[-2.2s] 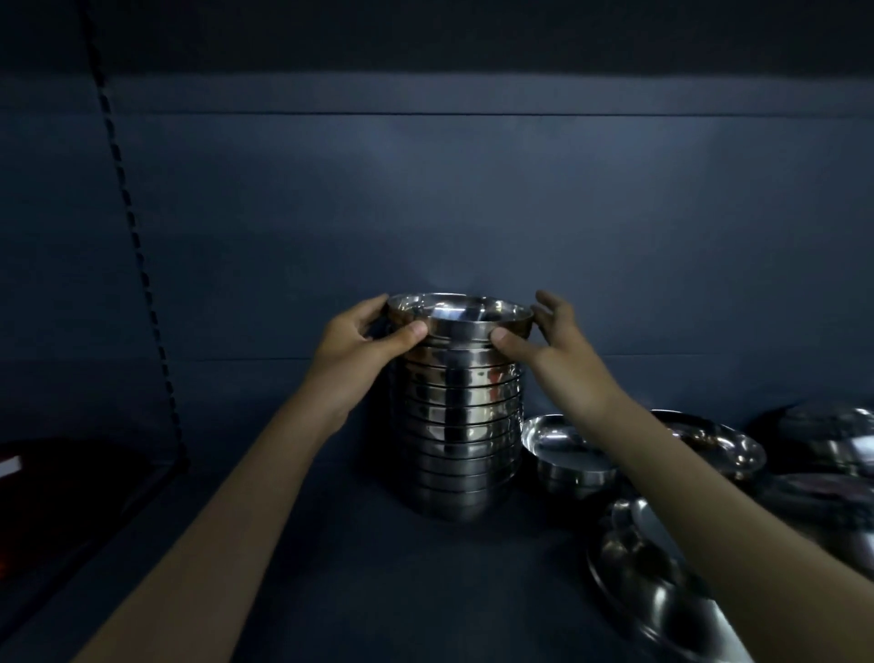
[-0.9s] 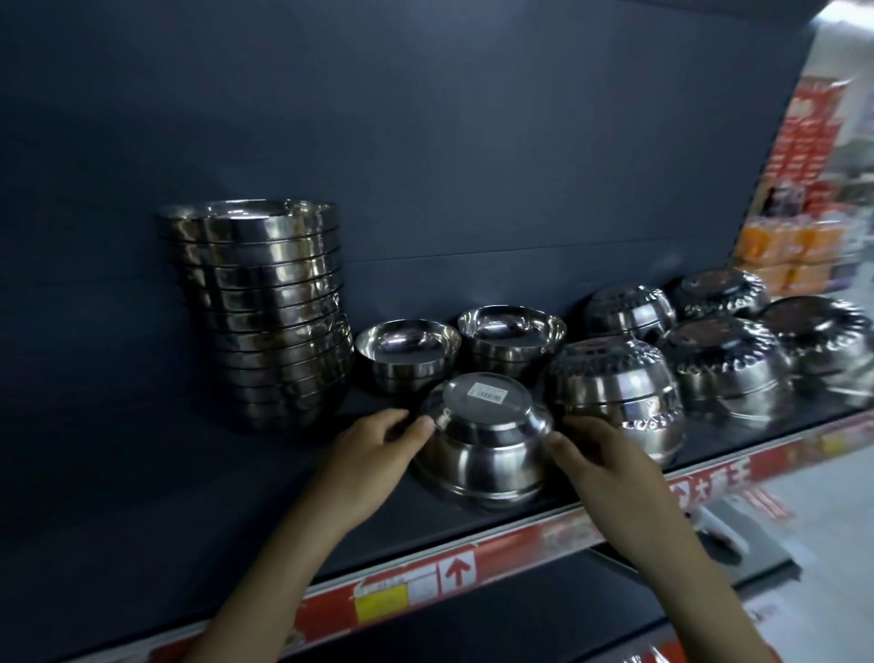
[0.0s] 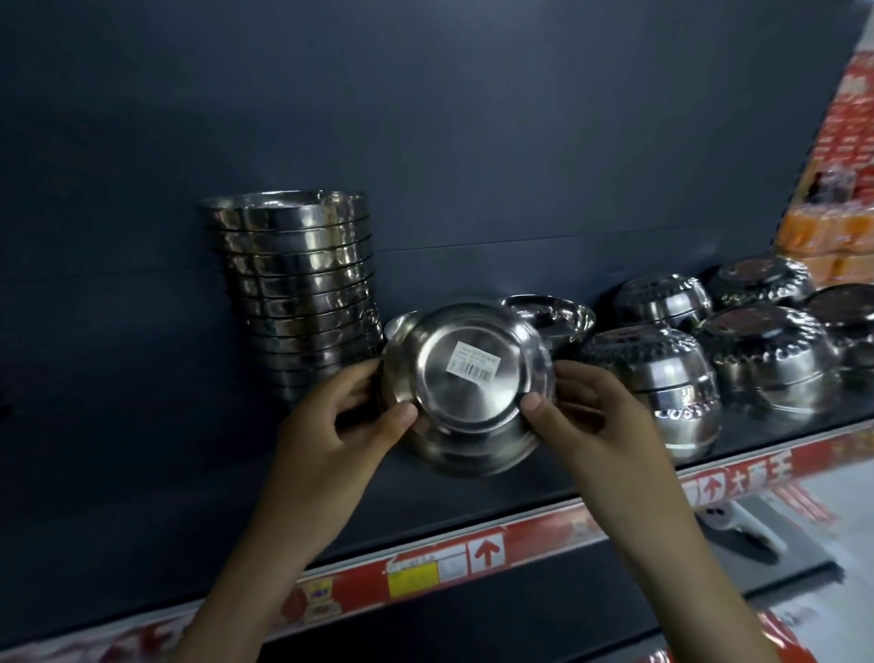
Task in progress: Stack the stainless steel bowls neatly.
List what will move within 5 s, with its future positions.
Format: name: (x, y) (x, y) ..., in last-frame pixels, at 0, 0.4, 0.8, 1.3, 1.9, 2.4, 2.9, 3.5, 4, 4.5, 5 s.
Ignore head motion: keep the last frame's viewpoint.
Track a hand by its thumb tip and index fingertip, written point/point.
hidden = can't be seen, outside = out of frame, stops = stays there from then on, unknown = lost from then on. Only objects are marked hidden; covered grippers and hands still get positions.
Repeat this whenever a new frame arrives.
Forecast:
plain steel bowl with barcode sticker: (468, 385) (436, 394) (433, 430) (434, 433) (427, 371) (271, 109) (279, 187) stops
left hand: (414, 411)/(406, 363) (383, 468)/(352, 366) (382, 478)/(362, 422) (383, 507)/(349, 401) (372, 442)/(350, 337) (194, 124)/(175, 61) (216, 185)/(216, 169) (363, 283)/(370, 247) (608, 360)/(587, 351) (605, 377)/(590, 352) (607, 386)/(591, 342)
right hand: (523, 397)/(544, 362) (488, 461)/(505, 350) (495, 475)/(502, 391) (493, 500)/(521, 402) (492, 435)/(526, 339) (323, 133)/(378, 83) (309, 183)/(339, 154) (488, 308)/(489, 268) (709, 390)/(722, 367) (697, 395)/(704, 383) (707, 381)/(720, 364)

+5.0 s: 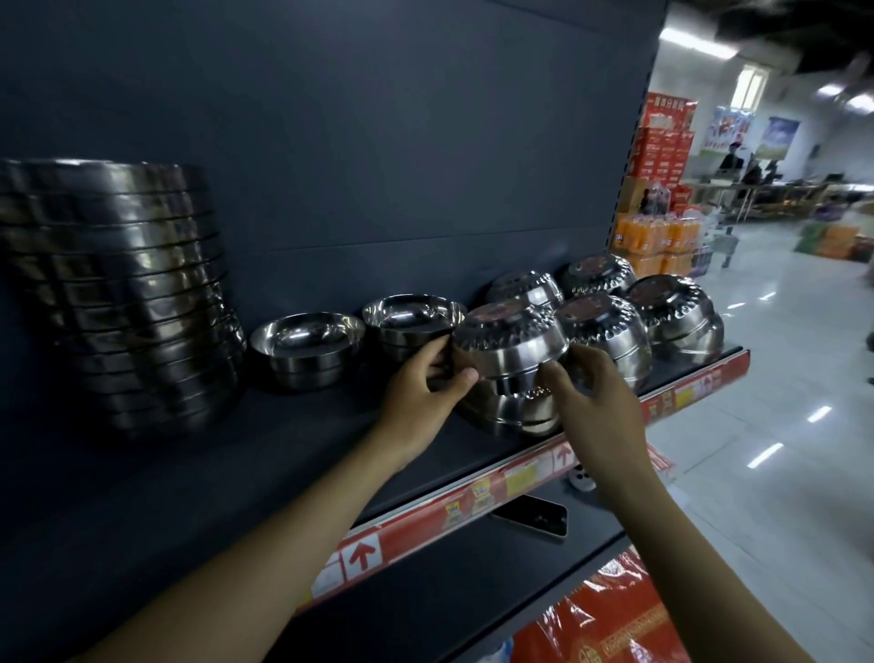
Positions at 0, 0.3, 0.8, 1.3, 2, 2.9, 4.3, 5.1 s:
patterned steel bowl with red sticker: (508, 342) (483, 333) (338, 348) (317, 376) (334, 413) (322, 364) (302, 324) (300, 324)
left hand: (472, 374)/(458, 335) (442, 367)/(425, 317) (293, 410)/(256, 344) (296, 442)/(238, 354) (311, 470)/(291, 407) (288, 401)/(242, 348) (304, 382)/(288, 328) (441, 376)/(437, 360)
right hand: (549, 360)/(560, 346) (513, 361)/(540, 335) (377, 389)/(407, 336) (380, 431)/(388, 335) (414, 429)/(391, 374) (398, 392)/(410, 351) (339, 345)/(350, 308) (534, 358)/(536, 337)

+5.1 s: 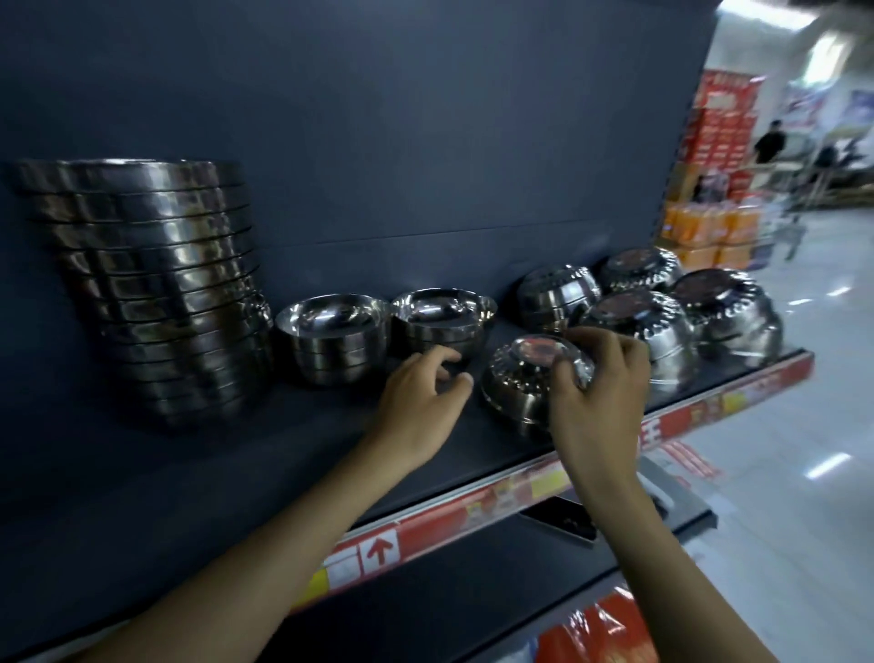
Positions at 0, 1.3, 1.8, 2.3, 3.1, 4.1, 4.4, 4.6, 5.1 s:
patterned steel bowl with red sticker: (531, 381) (481, 368) (378, 362) (395, 373) (397, 399) (354, 292) (345, 275) (337, 281) (332, 305)
left hand: (466, 374)/(463, 357) (432, 362)/(440, 361) (326, 405)/(316, 356) (348, 441)/(325, 359) (363, 450)/(330, 368) (324, 325)/(283, 266) (330, 340)/(293, 267) (336, 350)/(295, 270) (338, 385)/(311, 304)
right hand: (565, 358)/(567, 335) (528, 364)/(532, 411) (432, 382)/(444, 329) (463, 377)/(462, 333) (466, 388)/(450, 347) (410, 313)/(425, 270) (408, 295)/(406, 260) (390, 307)/(388, 262) (355, 330)/(366, 291)

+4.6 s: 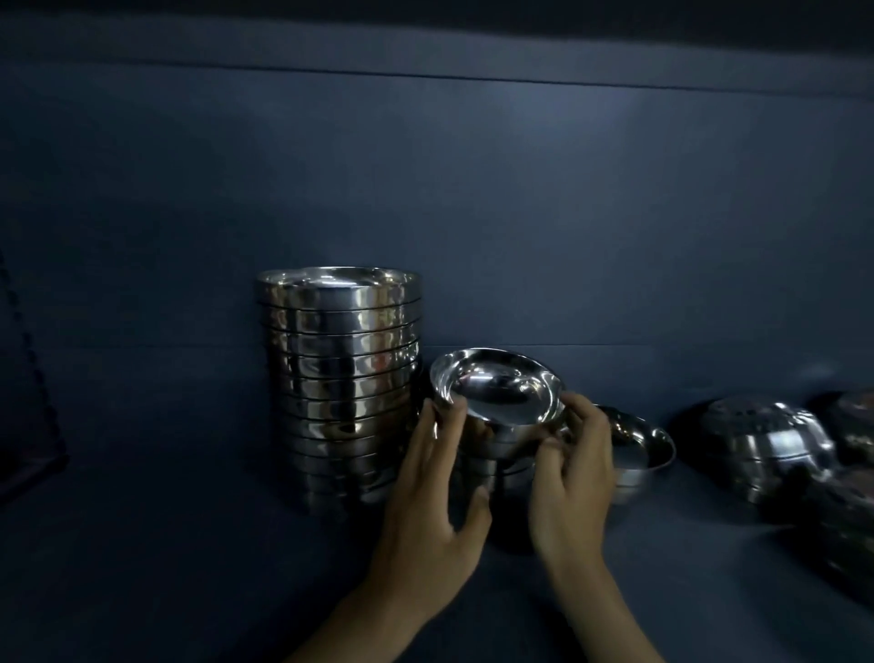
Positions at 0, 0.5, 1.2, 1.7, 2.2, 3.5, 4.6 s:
patterned steel bowl with red sticker: (497, 401) (485, 421) (490, 429) stops
patterned steel bowl with red sticker: (847, 513) (847, 513) (847, 513) (847, 513) outside (538, 497) (560, 564)
left hand: (490, 485)/(462, 394) (479, 515)/(468, 424) (579, 525)/(579, 448) (826, 508)/(795, 486) (832, 501)/(850, 524) (493, 555)/(467, 477) (532, 638)/(510, 520)
right hand: (552, 440)/(558, 390) (508, 457)/(524, 413) (646, 509)/(654, 469) outside outside (581, 570)/(629, 479) (648, 609)/(631, 543)

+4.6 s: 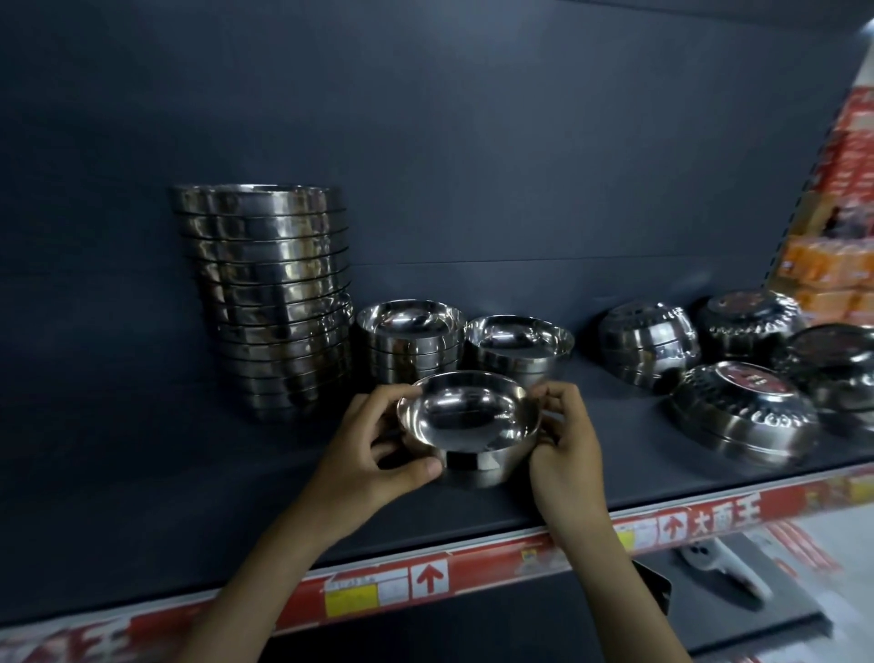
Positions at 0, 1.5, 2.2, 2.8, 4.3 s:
patterned steel bowl with red sticker: (468, 425) (418, 292) (407, 307) (415, 312) (415, 312)
patterned steel bowl with red sticker: (744, 411) (744, 411) (744, 411) (744, 411) (647, 407)
left hand: (441, 472)/(427, 395) (413, 359)/(387, 285) (406, 385)/(403, 322) (441, 396)/(453, 352) (615, 422)/(583, 381)
right hand: (539, 456)/(524, 403) (434, 322)/(482, 268) (427, 354)/(454, 305) (519, 374)/(524, 334) (703, 408)/(694, 428)

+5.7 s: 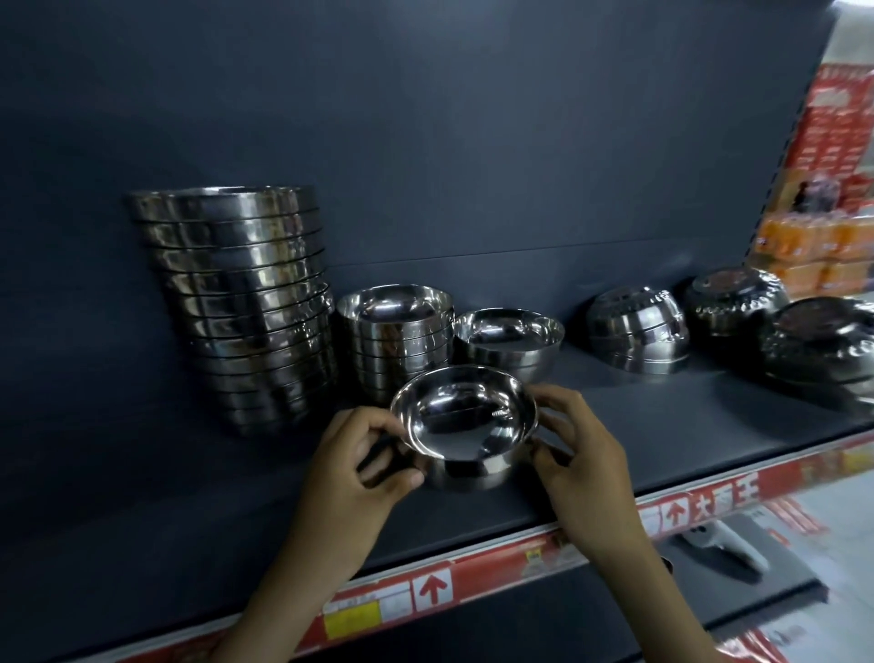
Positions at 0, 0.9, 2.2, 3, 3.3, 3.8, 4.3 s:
patterned steel bowl with red sticker: (464, 424) (447, 316) (392, 296) stops
patterned steel bowl with red sticker: (636, 316) (636, 316) (636, 316) (642, 318) (639, 317) (637, 315) (673, 297)
left hand: (421, 480)/(411, 443) (409, 366)/(374, 300) (443, 368)/(432, 315) (611, 355)/(589, 320) (606, 347)/(575, 314) (613, 323)/(592, 318) (651, 319)/(614, 297)
right hand: (541, 454)/(522, 399) (493, 357)/(525, 301) (476, 332)/(480, 282) (672, 346)/(691, 318) (668, 349)/(692, 312) (665, 342)/(687, 312) (712, 324)/(723, 315)

